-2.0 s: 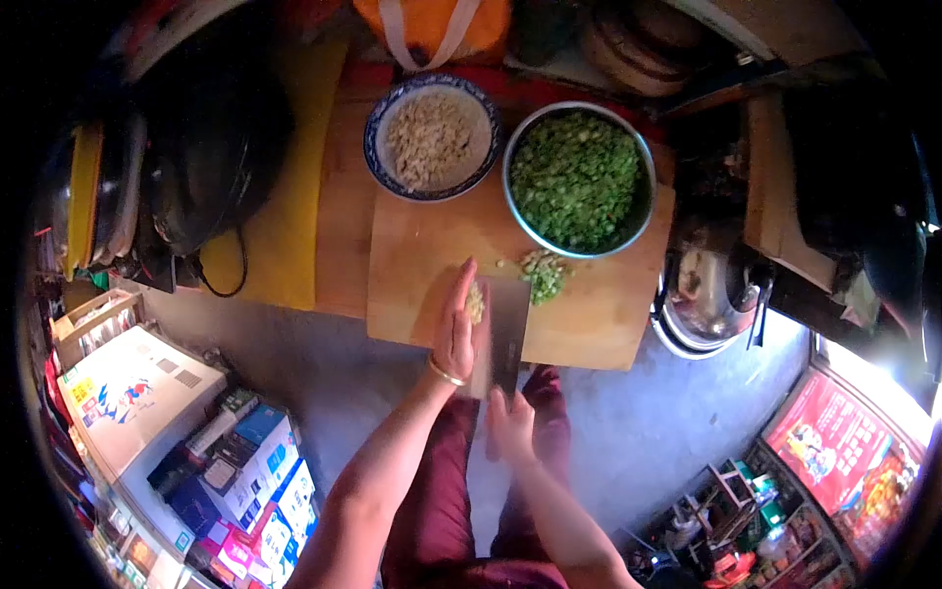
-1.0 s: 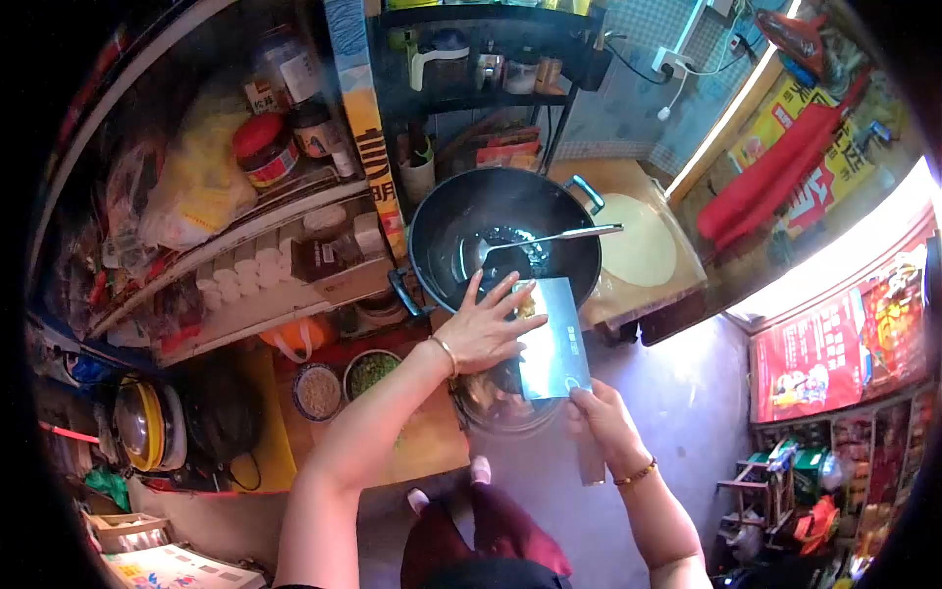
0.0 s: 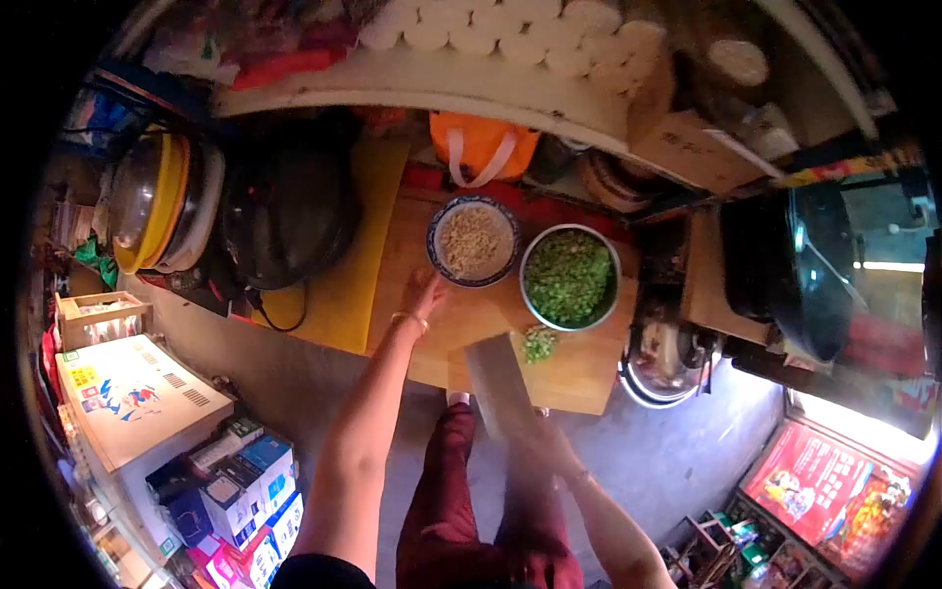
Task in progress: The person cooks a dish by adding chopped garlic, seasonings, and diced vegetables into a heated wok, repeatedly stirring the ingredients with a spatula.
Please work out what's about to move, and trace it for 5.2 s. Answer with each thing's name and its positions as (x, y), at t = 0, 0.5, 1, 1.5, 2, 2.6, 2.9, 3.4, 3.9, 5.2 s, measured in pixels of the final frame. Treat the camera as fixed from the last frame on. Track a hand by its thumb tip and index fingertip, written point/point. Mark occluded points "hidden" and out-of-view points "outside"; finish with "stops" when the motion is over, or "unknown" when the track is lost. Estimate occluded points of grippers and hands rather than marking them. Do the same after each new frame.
steel cleaver: (500, 386) (469, 334) (466, 304) stops
blue and white patterned bowl: (474, 241) (441, 240) (526, 419) (808, 525) (864, 291) (881, 253) (891, 289) (903, 280) (913, 271) (774, 407)
pale diced ingredient: (473, 241) (438, 241) (504, 385) (733, 473) (797, 249) (783, 266) stops
left hand: (437, 273)/(432, 268) (408, 270)/(404, 250) (475, 453)/(464, 397) (802, 493)/(792, 471) (855, 274)/(859, 242) (866, 249)/(876, 208) (885, 267)/(870, 267) (908, 267)/(891, 225) (902, 267)/(913, 234) (704, 448)/(678, 402)
right hand: (518, 432)/(524, 434) (485, 365)/(496, 352) (566, 420)/(557, 408) (837, 476)/(828, 452) (865, 397)/(856, 393) (864, 417)/(861, 409) (899, 307)/(908, 282) (893, 298)/(896, 290) (887, 263)/(888, 259) (849, 315)/(850, 297)

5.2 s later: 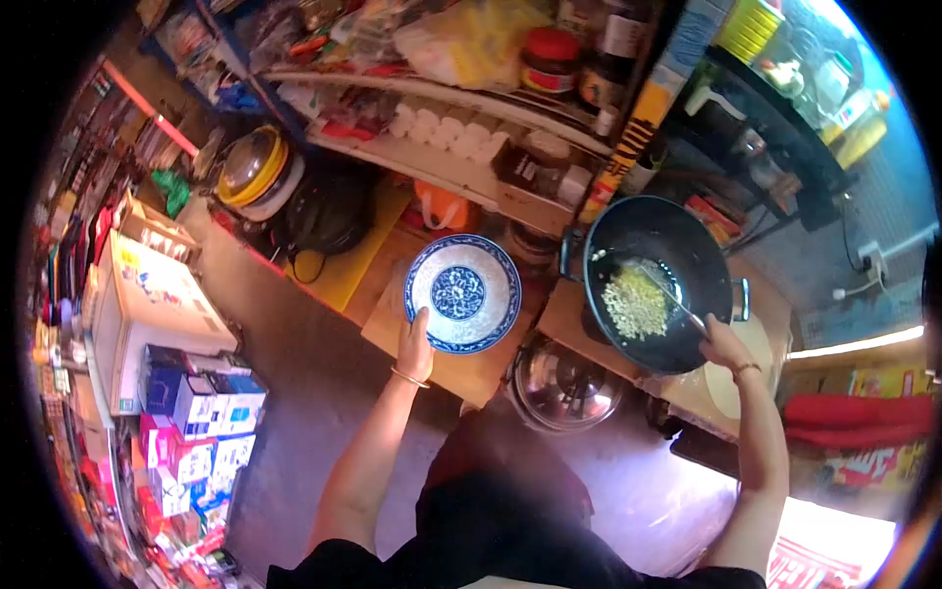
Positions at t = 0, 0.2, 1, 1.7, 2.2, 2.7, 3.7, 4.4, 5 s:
blue and white patterned bowl: (462, 293) (438, 301) (385, 297) (401, 283) stops
long metal spatula: (674, 299) (686, 324) (641, 337) (641, 332) (642, 302) (676, 284) (698, 308) (677, 351) (675, 325)
left hand: (424, 307)/(428, 293) (406, 318)/(408, 307) (381, 316)/(376, 305) (398, 299)/(404, 298) (396, 366)/(400, 371) (408, 402)/(412, 401) (411, 416)/(413, 416) (412, 416)/(417, 418) (407, 423)/(411, 422)
right hand: (703, 341)/(705, 325) (712, 374)/(709, 346) (674, 402)/(674, 380) (674, 402)/(678, 374) (667, 370)/(668, 344) (695, 337)/(696, 311) (737, 358)/(723, 338) (719, 411)/(709, 386) (705, 377)/(700, 355)

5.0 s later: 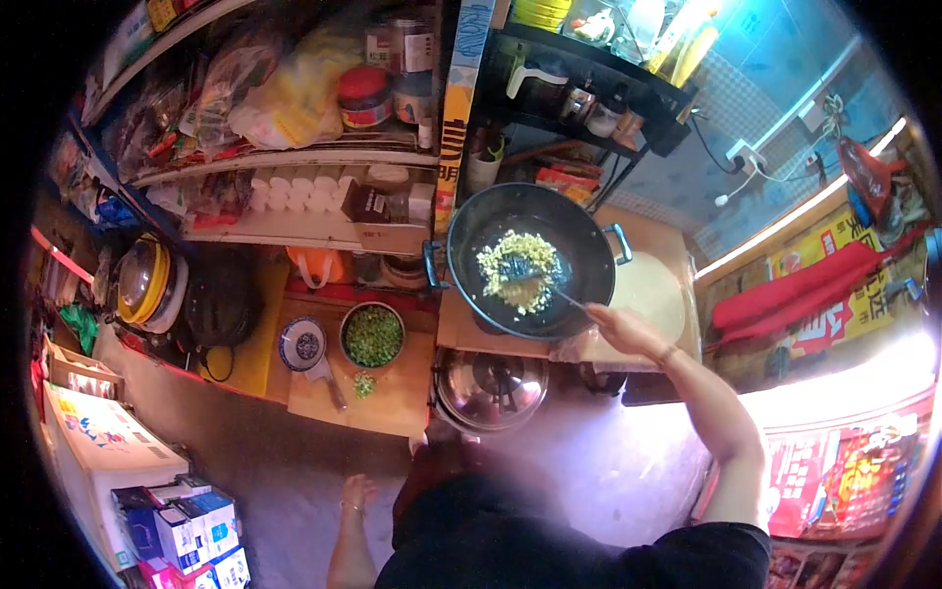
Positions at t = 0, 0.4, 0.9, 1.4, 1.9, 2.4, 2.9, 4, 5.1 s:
long metal spatula: (553, 290) (552, 254) (567, 298) (574, 316) (584, 292) (543, 297) (573, 289) stops
clear salt jar with black top: (605, 116) (605, 116) (605, 116) (605, 116) (605, 116) (605, 116) (605, 116) (614, 186) (564, 330)
black jar cap with spoon: (620, 93) (620, 93) (620, 93) (620, 93) (620, 93) (620, 93) (620, 93) (660, 165) (627, 291)
left hand: (359, 476)/(363, 474) (364, 474)/(368, 473) (373, 460)/(377, 460) (375, 473)/(378, 474) (378, 465)/(382, 463) (389, 476)/(389, 473) (385, 449)/(388, 448) (547, 331)/(531, 315) (534, 325)/(540, 323)
right hand: (601, 324)/(588, 307) (593, 291)/(580, 274) (615, 331)/(603, 317) (637, 347)/(617, 331) (643, 322)/(620, 315) (602, 329)/(587, 309) (629, 330)/(617, 311) (638, 191)/(648, 160) (620, 280)/(622, 289)

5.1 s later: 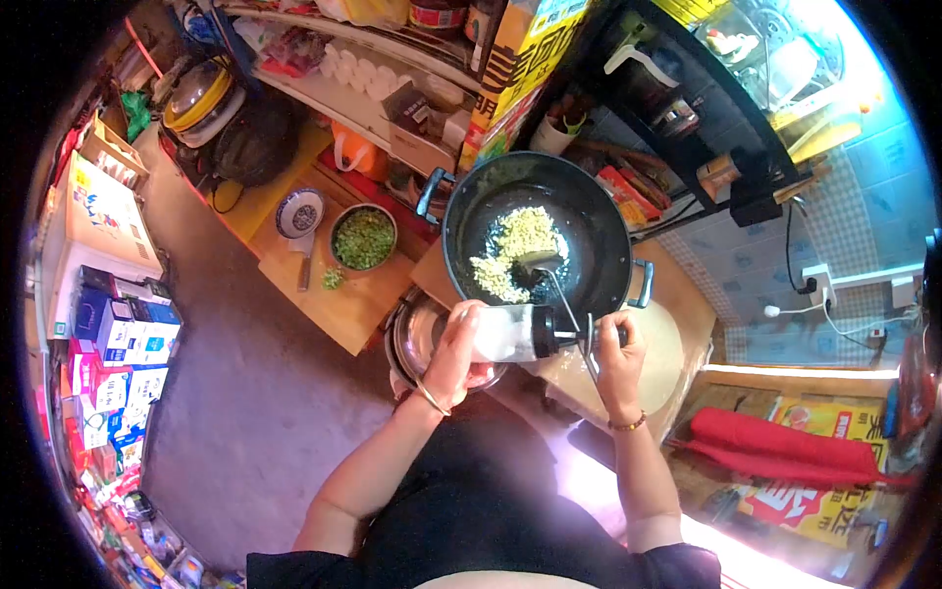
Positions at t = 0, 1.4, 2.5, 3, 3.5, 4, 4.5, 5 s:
long metal spatula: (561, 294) (561, 294) (561, 294) (564, 288) (570, 311) (548, 277) (580, 286) (529, 282)
clear salt jar with black top: (509, 333) (526, 312) (703, 146) stops
black jar cap with spoon: (601, 334) (599, 297) (728, 132) stops
left hand: (474, 307)/(486, 310) (487, 284)/(507, 288) (384, 353)/(396, 351) (355, 380)/(361, 385) (349, 397)/(355, 401) (351, 391)/(356, 393) (347, 397)/(355, 403) (347, 398)/(354, 403)
right hand: (604, 317)/(601, 329) (574, 300)/(586, 280) (710, 157)/(734, 144) (588, 357)/(593, 319) (619, 377)/(610, 346) (585, 329)/(579, 303) (613, 345)/(607, 321) (575, 343)/(564, 313)

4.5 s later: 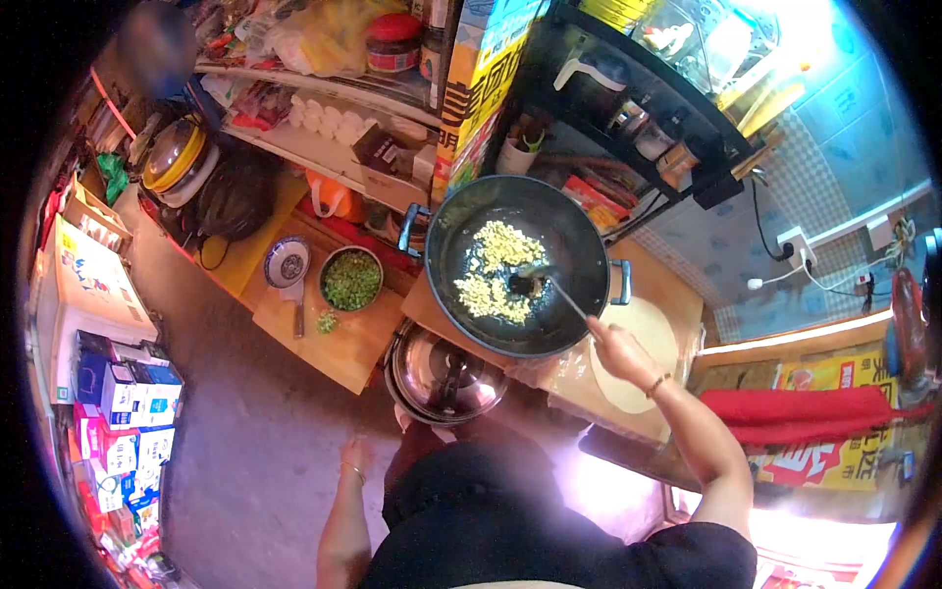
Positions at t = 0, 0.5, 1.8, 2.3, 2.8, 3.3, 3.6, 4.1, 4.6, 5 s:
long metal spatula: (561, 293) (511, 297) (547, 292) (545, 276) (588, 302) (515, 259) (544, 305) (546, 272) (544, 263) (549, 280)
right hand: (601, 342)/(591, 321) (564, 346)/(549, 321) (591, 332)/(582, 313) (581, 315)/(575, 294) (668, 323)/(665, 318) (573, 302)/(562, 279) (611, 339)/(595, 317) (600, 318)/(583, 293) (594, 315)/(580, 289) (599, 328)/(583, 301)

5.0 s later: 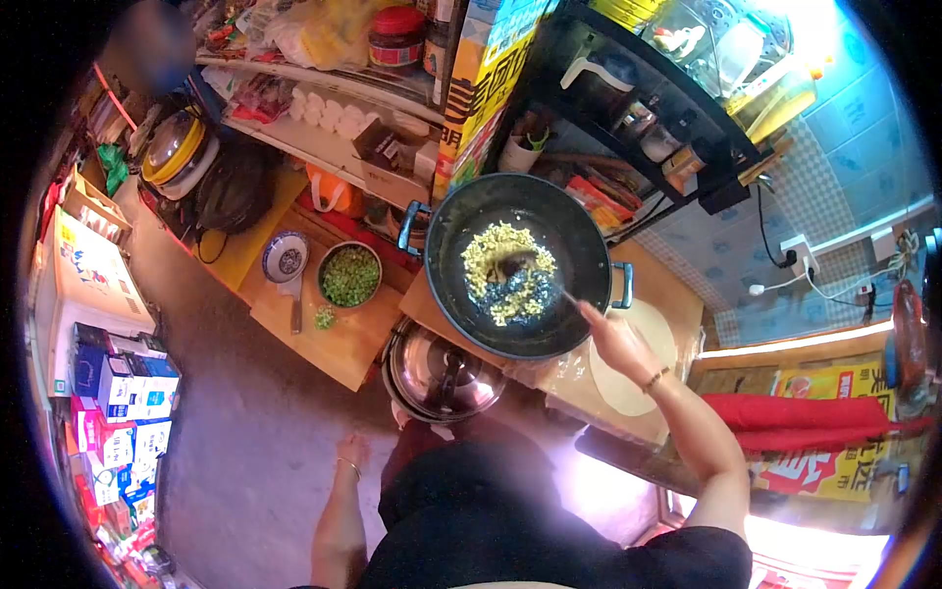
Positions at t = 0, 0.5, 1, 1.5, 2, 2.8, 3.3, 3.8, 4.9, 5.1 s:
steel cleaver: (291, 292) (291, 292) (291, 292) (291, 292) (291, 292) (368, 354) (341, 341) (335, 358) (421, 398) (433, 366)
long metal spatula: (551, 283) (568, 336) (571, 275) (560, 313) stops
small pile of chopped scallions: (324, 317) (324, 317) (324, 317) (324, 317) (324, 317) (324, 317) (323, 326) (322, 337) (495, 255) hidden
left hand: (356, 431)/(362, 436) (356, 431)/(362, 437) (363, 431)/(368, 433) (315, 398)/(317, 395) (276, 282)/(275, 286) (289, 299)/(288, 296) (331, 320)/(333, 308) (320, 327)/(314, 311) (503, 219)/(513, 214) (442, 270)/(479, 243)
right hand: (601, 333)/(585, 305) (637, 380)/(614, 354) (632, 324)/(610, 298) (475, 375)/(471, 353) (287, 315)/(299, 312) (362, 394)/(361, 399) (329, 370)/(330, 375) (323, 399)/(331, 405) (419, 467)/(429, 478) (419, 438)/(422, 450)

